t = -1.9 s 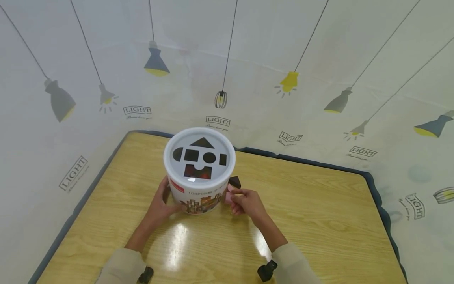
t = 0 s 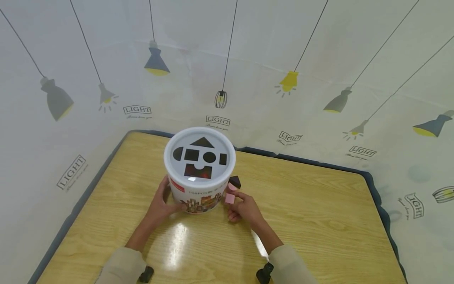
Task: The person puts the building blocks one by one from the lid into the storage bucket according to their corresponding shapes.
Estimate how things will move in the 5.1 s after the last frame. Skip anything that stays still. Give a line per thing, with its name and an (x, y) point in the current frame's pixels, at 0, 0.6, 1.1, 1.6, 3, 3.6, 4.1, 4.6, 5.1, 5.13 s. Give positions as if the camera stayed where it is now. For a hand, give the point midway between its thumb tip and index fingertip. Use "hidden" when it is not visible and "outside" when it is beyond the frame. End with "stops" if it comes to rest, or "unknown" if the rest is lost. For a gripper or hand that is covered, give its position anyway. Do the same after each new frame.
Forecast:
pink cube block: (230, 199) (230, 196) (230, 193) (230, 191) (234, 185) (236, 183) (238, 178) (240, 174) (243, 169) (243, 168)
right hand: (227, 195) (228, 193) (228, 190) (228, 188) (230, 183) (231, 180) (233, 175) (234, 172) (239, 167) (238, 166)

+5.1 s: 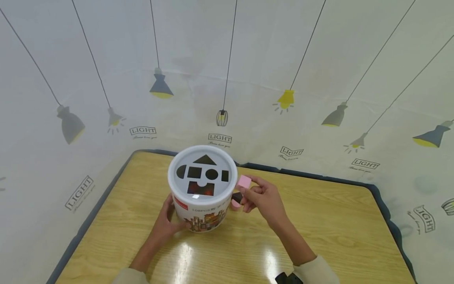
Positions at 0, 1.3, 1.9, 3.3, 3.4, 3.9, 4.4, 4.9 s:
pink cube block: (245, 182) (224, 173) (212, 171) (194, 172) hidden hidden hidden hidden
right hand: (240, 180) (221, 172) (209, 170) (195, 169) (195, 169) (194, 171) (194, 170) (199, 164)

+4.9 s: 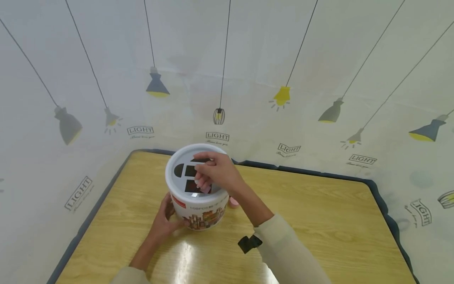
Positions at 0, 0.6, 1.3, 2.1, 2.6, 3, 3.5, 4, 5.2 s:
right hand: (196, 162) (216, 159) (236, 159) (238, 178) (239, 188) (238, 195) (234, 196) (235, 196) (230, 195)

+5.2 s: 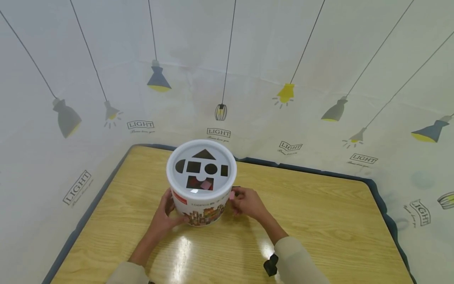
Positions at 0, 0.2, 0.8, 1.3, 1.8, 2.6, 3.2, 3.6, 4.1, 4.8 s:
pink semicircle block: (232, 196) (232, 194) (234, 190) (236, 185) (238, 181) (244, 172) (245, 165) (234, 166) (220, 164) (206, 161)
right hand: (230, 192) (230, 191) (231, 188) (232, 183) (235, 180) (240, 169) (240, 163) (231, 163) (220, 162) (205, 160)

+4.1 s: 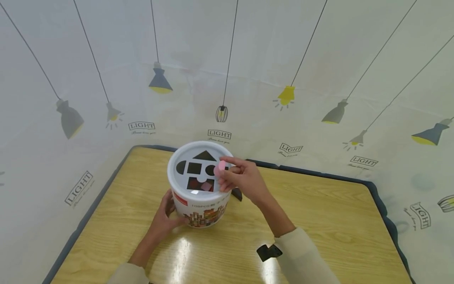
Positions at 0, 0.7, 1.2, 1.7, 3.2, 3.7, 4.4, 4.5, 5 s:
pink semicircle block: (221, 166) (207, 162) (196, 162) (185, 164) hidden hidden hidden hidden hidden
right hand: (221, 164) (206, 162) (196, 162) (186, 163) (201, 157) (220, 156) (241, 155) (242, 157) (242, 167)

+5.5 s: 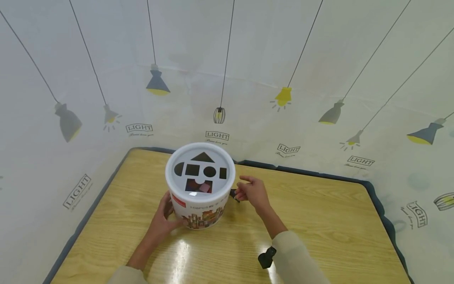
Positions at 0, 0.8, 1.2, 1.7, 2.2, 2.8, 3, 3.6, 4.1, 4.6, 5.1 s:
dark brown triangle block: (234, 194) (235, 193) (235, 193) (237, 192) (242, 180) (243, 173) (243, 171) (245, 162) (241, 156) (227, 155) (212, 157)
right hand: (238, 178) (236, 188) (237, 191) (238, 189) (244, 179) (244, 174) (244, 172) (247, 162) (243, 155) (230, 155) (216, 158)

